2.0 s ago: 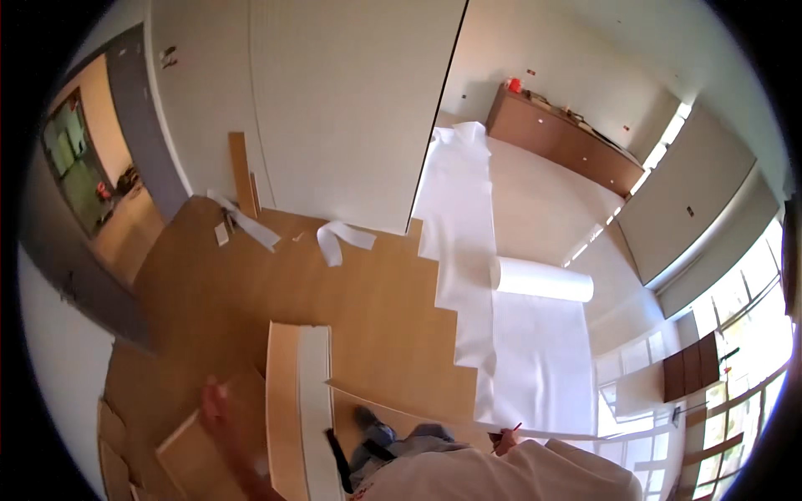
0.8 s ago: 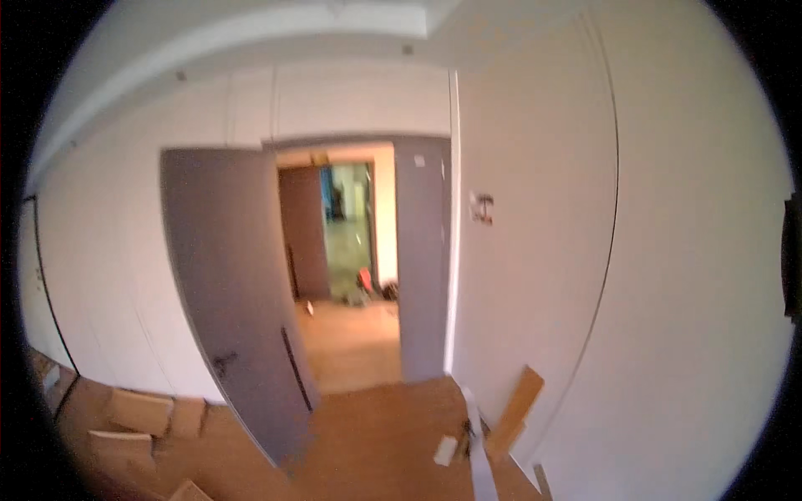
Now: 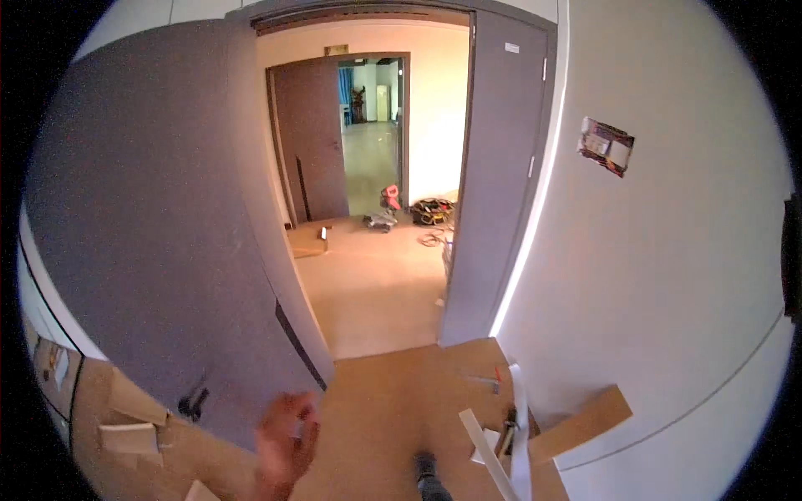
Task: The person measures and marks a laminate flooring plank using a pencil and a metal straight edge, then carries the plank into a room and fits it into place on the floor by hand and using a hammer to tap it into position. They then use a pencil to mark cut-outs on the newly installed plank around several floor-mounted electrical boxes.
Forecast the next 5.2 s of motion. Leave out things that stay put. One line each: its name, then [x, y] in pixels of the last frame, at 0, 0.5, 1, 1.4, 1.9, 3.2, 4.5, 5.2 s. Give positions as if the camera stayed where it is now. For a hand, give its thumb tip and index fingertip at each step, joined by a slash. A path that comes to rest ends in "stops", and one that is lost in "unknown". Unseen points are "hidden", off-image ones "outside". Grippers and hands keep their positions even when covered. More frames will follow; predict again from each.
long light-wood flooring plank: [491, 463] [435, 376] [405, 339] [368, 266] [404, 217] [450, 171] [544, 173] [553, 185]
red pencil: hidden hidden [458, 369] hidden hidden [447, 196] [516, 162] [591, 148]
left hand: [311, 430]/[304, 414] [337, 448]/[336, 447] [334, 302]/[334, 301] [362, 245]/[361, 239] [401, 183]/[404, 188] [446, 149]/[447, 151] [512, 161]/[511, 166] [530, 176]/[529, 181]
right hand: [515, 472]/[512, 474] [474, 375]/[471, 377] [448, 366]/[444, 366] [435, 317]/[432, 317] [446, 233]/[444, 234] [446, 196]/[447, 199] [513, 158]/[511, 162] [591, 148]/[593, 152]

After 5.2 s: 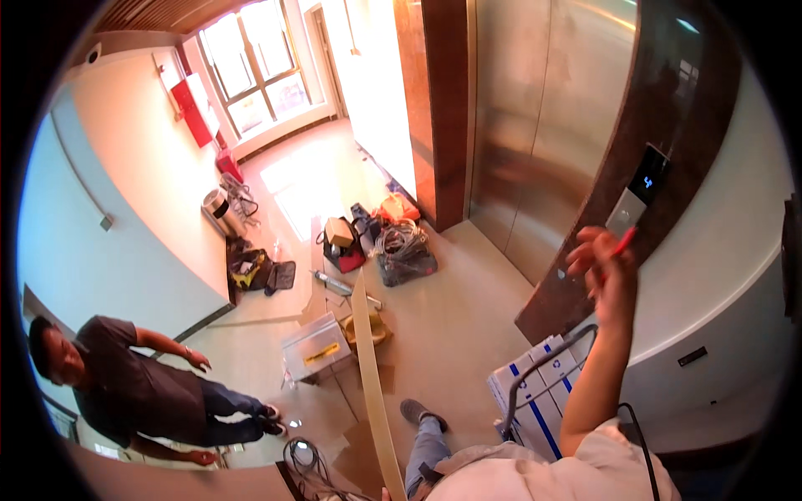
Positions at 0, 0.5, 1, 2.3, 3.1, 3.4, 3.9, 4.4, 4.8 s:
long light-wood flooring plank: [373, 395] [336, 330] [322, 267] [265, 208] [287, 306] [293, 330] [294, 338] stops
red pencil: [623, 243] [424, 231] [368, 217] [296, 205] [290, 255] [293, 283] [296, 295] [321, 321] [327, 318]
left hand: [374, 477]/[395, 479] [339, 405]/[359, 406] [329, 325]/[346, 324] [267, 250]/[277, 258] [310, 375]/[313, 380] [316, 391]/[317, 395] [315, 388]/[316, 393] [316, 390]/[315, 396] [318, 386]/[315, 389]
right hand: [601, 237]/[586, 237] [412, 236]/[414, 247] [364, 221]/[371, 227] [290, 215]/[293, 220] [285, 264]/[285, 265] [289, 291]/[289, 292] [293, 301]/[294, 302] [319, 324]/[315, 323] [324, 323]/[326, 328]

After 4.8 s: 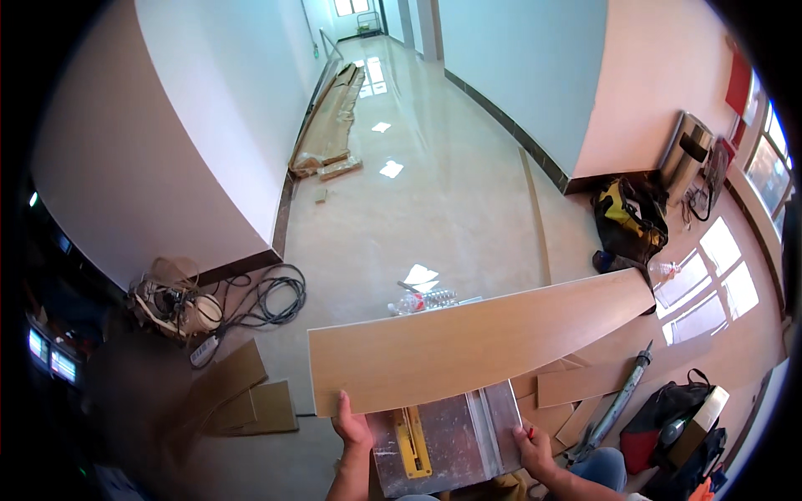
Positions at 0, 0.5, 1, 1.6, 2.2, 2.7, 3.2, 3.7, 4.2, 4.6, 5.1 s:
long light-wood flooring plank: [482, 343] [465, 299] [467, 289] [476, 291] [459, 268] [474, 287] [478, 286] [476, 275] [465, 270] [478, 267] [472, 256]
red pencil: [529, 433] [481, 391] [467, 382] [520, 347] hidden hidden hidden hidden hidden hidden hidden
small table saw with yellow insert: [445, 423] [406, 372] [402, 365] [410, 367] stops
black saw power cord: [307, 415] [307, 415] [307, 415] [307, 415] [307, 415] [307, 415] [307, 415] [307, 415] [307, 415] [307, 415] [322, 433]
left hand: [338, 391]/[345, 376] [316, 325]/[321, 315] [304, 308]/[309, 299] [316, 310]/[324, 304] [336, 298]/[347, 301] [322, 284]/[329, 278] [323, 283]/[330, 281] [308, 289]/[314, 290] [302, 301]/[309, 305] [304, 334]/[314, 333] [321, 435]/[317, 432]
right hand: [516, 426]/[507, 423] [477, 387]/[471, 390] [459, 378]/[459, 384] [519, 335]/[503, 339] [500, 298]/[491, 295] [499, 278]/[490, 274] [542, 330]/[532, 319] [573, 307]/[577, 302] [565, 318]/[560, 316] [567, 326]/[562, 324] [564, 324]/[559, 323]

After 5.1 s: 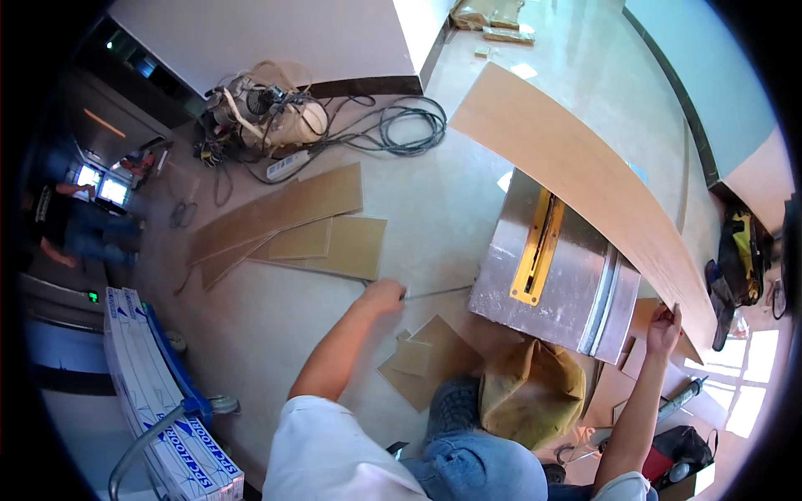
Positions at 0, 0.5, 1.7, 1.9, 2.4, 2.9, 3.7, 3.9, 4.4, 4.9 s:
long light-wood flooring plank: [608, 188] [609, 192] [606, 204] [592, 209] [595, 215] [595, 215] [590, 223] [581, 215] [583, 198] [592, 192]
red pencil: hidden hidden hidden hidden [666, 354] [679, 318] [676, 328] [667, 318] [659, 311] hidden
black saw power cord: [403, 297] [371, 327] [362, 311] stops
left hand: [397, 299]/[393, 293] [372, 328]/[368, 328] [425, 243]/[420, 241] [427, 234]/[433, 234] [450, 138]/[453, 154] [576, 453]/[589, 430] [592, 490]/[606, 464] [590, 487]/[596, 464] [641, 442]/[642, 424] [506, 366]/[503, 354]
right hand: [677, 305]/[674, 300] [676, 304]/[673, 299] [671, 308]/[659, 308] [667, 311]/[658, 322] [658, 348]/[655, 353] [670, 329]/[668, 328] [672, 323]/[671, 318] [665, 315]/[664, 314] [658, 306]/[655, 307] [669, 305]/[664, 306]

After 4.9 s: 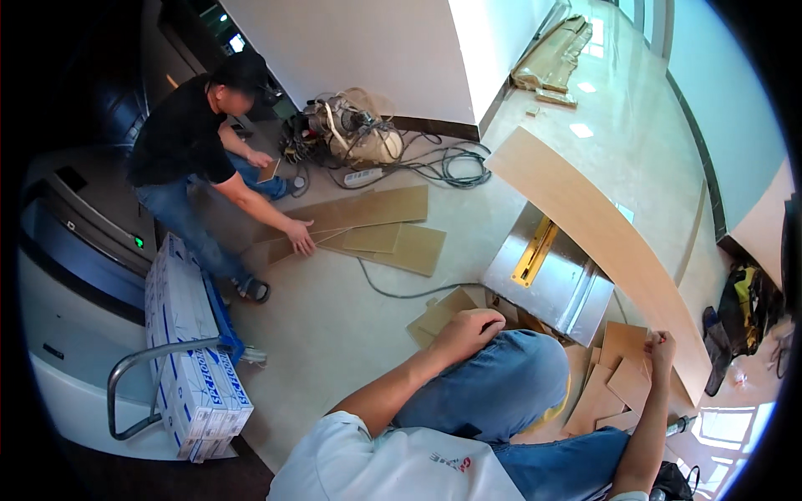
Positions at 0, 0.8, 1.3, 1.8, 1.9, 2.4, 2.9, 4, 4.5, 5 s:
long light-wood flooring plank: [614, 244] [634, 245] [634, 249] [633, 246] [629, 247] [626, 251] [612, 260] [615, 267] [620, 265] [627, 272]
left hand: [501, 323]/[501, 318] [456, 319]/[458, 318] [463, 330]/[464, 329] [466, 338]/[465, 338] [466, 339]/[466, 339] [450, 309]/[450, 310] [449, 266]/[452, 269] [499, 170]/[506, 171] [510, 174]/[511, 176] [505, 189]/[505, 193]
right hand: [656, 333]/[653, 335] [670, 327]/[668, 329] [668, 326]/[667, 327] [668, 329]/[666, 329] [668, 328]/[666, 329] [664, 331]/[661, 338] [654, 326]/[648, 336] [650, 307]/[651, 306] [672, 311]/[675, 312] [681, 311]/[686, 308]

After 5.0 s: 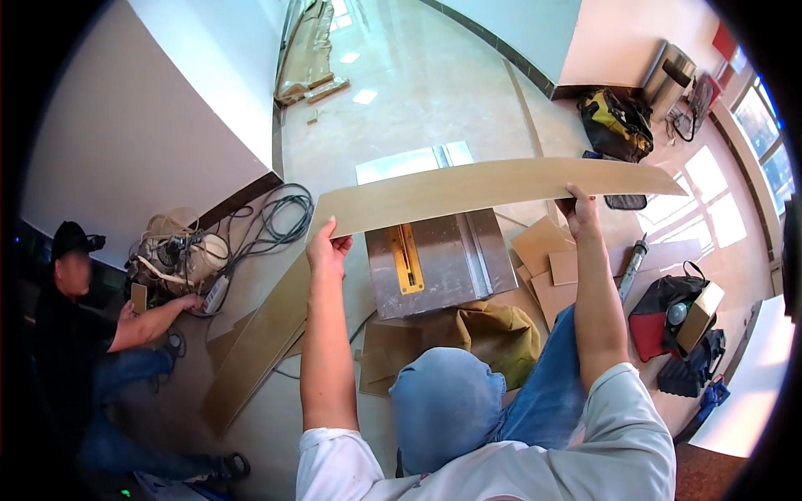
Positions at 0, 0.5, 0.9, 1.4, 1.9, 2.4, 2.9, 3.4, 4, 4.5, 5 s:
left hand: [332, 217]/[336, 220] [335, 221]/[338, 224] [339, 230]/[343, 234] stops
right hand: [569, 184]/[570, 177] [570, 184]/[571, 178] [571, 188]/[571, 182] [570, 195]/[568, 189] stops

